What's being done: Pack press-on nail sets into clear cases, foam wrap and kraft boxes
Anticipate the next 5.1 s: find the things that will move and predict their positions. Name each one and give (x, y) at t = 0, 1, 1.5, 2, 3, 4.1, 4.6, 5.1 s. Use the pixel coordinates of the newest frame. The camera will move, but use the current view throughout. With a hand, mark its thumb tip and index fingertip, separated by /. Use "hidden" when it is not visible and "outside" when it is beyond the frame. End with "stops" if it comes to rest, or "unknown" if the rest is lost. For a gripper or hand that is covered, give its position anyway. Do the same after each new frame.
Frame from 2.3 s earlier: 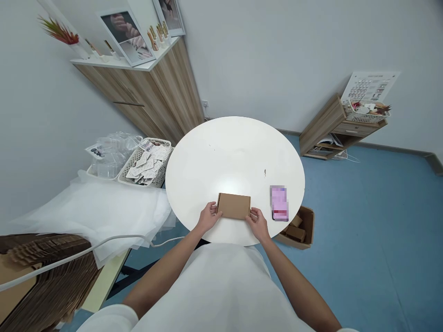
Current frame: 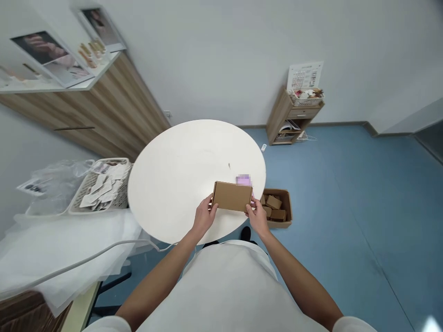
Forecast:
white card of press-on nails: hidden hidden hidden hidden (93, 199) (92, 190) (142, 200) (175, 205)
left hand: (216, 204)/(215, 194) (284, 207)/(282, 202) (216, 218)/(217, 212) (133, 246)/(139, 239) (81, 203)/(80, 200) (89, 201)/(83, 192) (136, 208)/(141, 204) (166, 211)/(172, 212)
right hand: (248, 205)/(249, 199) (306, 219)/(305, 215) (238, 217)/(238, 212) (154, 238)/(155, 234) (97, 201)/(99, 197) (102, 193)/(100, 188) (146, 199)/(144, 198) (181, 197)/(181, 193)

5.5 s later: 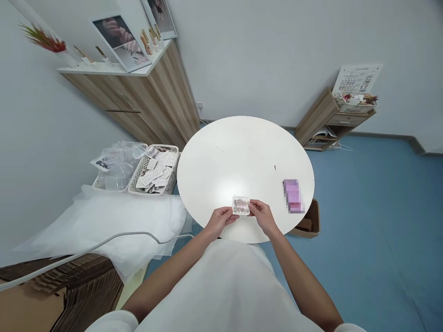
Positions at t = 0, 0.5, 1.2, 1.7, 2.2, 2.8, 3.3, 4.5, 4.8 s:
white card of press-on nails: (241, 206) (236, 209) (235, 205) (211, 195) (192, 189) (190, 186) (188, 178) stops
left hand: (234, 210)/(237, 211) (228, 213)/(229, 208) (230, 214)/(230, 195) (206, 204)/(203, 188) (187, 193)/(187, 183) (185, 195)/(184, 184) (184, 188)/(181, 177) (165, 211)/(163, 203) (132, 203)/(128, 197)
right hand: (250, 205)/(246, 202) (244, 208)/(243, 201) (241, 214)/(241, 197) (217, 201)/(214, 187) (196, 194)/(196, 182) (191, 195)/(198, 183) (187, 187)/(195, 176) (189, 201)/(191, 194) (159, 194)/(160, 190)

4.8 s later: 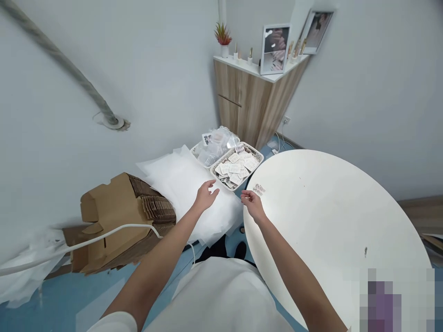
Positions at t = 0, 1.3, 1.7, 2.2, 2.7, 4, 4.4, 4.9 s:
clear hinged plastic case: hidden (217, 136) (249, 178) (325, 286) (353, 318) (359, 303) (372, 320) (377, 327)
left hand: (218, 189)/(216, 181) (213, 143)/(211, 133) (242, 179)/(240, 171) (312, 276)/(305, 243) (337, 288)/(331, 265) (340, 310)/(343, 271) outside/(355, 285) outside/(358, 288)
right hand: (242, 198)/(242, 192) (218, 146)/(227, 138) (258, 185)/(261, 182) (343, 296)/(337, 278) (365, 313)/(354, 298) (353, 326)/(361, 295) outside/(369, 315) outside/(377, 323)

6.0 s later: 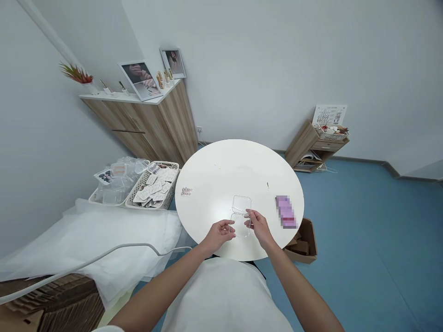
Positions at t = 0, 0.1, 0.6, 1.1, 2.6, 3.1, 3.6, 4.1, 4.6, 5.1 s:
white card of press-on nails: (186, 191) (186, 191) (186, 191) (186, 191) (186, 191) (187, 193) (188, 194) (219, 206) (238, 212) (239, 213)
clear hinged plastic case: (240, 216) (238, 216) (234, 213) (239, 209) stops
left hand: (236, 236)/(235, 224) (233, 235)/(233, 223) (228, 229)/(225, 216) (233, 221)/(234, 214) (182, 201)/(180, 191) (183, 199)/(185, 189) (184, 200)/(187, 188) (214, 213)/(217, 198) (235, 221)/(235, 208) (235, 222)/(236, 209)
right hand: (252, 212)/(246, 211) (250, 214)/(245, 211) (239, 227)/(241, 220) (245, 219)/(245, 214) (200, 206)/(201, 195) (191, 199)/(192, 190) (193, 200)/(194, 190) (224, 214)/(224, 200) (244, 220)/(242, 208) (244, 221)/(242, 209)

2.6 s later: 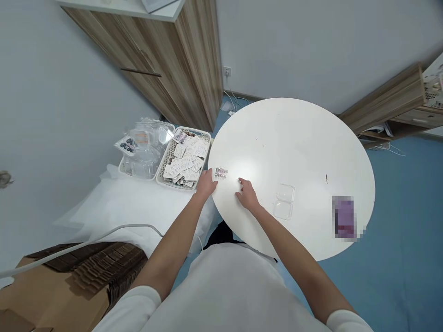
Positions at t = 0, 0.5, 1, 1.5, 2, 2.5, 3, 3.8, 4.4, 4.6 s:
white card of press-on nails: (221, 172) (222, 173) (224, 176) (266, 203) (287, 212) (286, 210) (286, 210) (286, 214) (294, 233) (293, 240)
clear hinged plastic case: (284, 201) (284, 201) (284, 201) (284, 201) (284, 201) (284, 201) (285, 201) (286, 205) (293, 222) (294, 228)
left hand: (216, 183)/(213, 170) (217, 179)/(219, 167) (219, 182)/(221, 168) (258, 208)/(263, 191) (279, 219)/(282, 204) (277, 217)/(280, 203) (278, 218)/(277, 200) (277, 218)/(275, 210) (284, 235)/(277, 223) (282, 241)/(276, 227)
right hand: (239, 194)/(239, 179) (227, 181)/(227, 169) (229, 183)/(230, 171) (269, 211)/(270, 195) (291, 220)/(291, 204) (289, 218)/(288, 204) (290, 219)/(291, 203) (289, 224)/(290, 206) (308, 227)/(299, 215) (309, 228)/(299, 216)

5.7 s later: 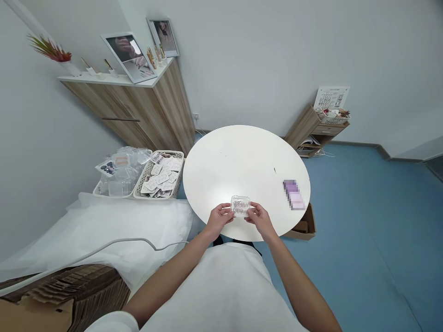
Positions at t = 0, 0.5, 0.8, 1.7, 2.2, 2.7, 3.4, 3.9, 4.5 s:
white card of press-on nails: (241, 207) (244, 202) (244, 200) (200, 189) (195, 181) stops
clear hinged plastic case: (241, 207) (244, 201) (244, 199) (199, 188) (195, 180) stops
left hand: (234, 213)/(231, 206) (240, 207)/(240, 213) (240, 203)/(240, 211) (195, 193)/(193, 187) (190, 185)/(190, 180) (191, 185)/(188, 179) (196, 202)/(188, 196) (186, 243)/(180, 238) (150, 244)/(145, 243)
right hand: (249, 209)/(249, 203) (252, 204)/(251, 199) (252, 209)/(251, 190) (205, 194)/(206, 182) (199, 187)/(202, 176) (197, 188)/(202, 176) (210, 204)/(213, 190) (209, 230)/(204, 224) (152, 240)/(152, 233)

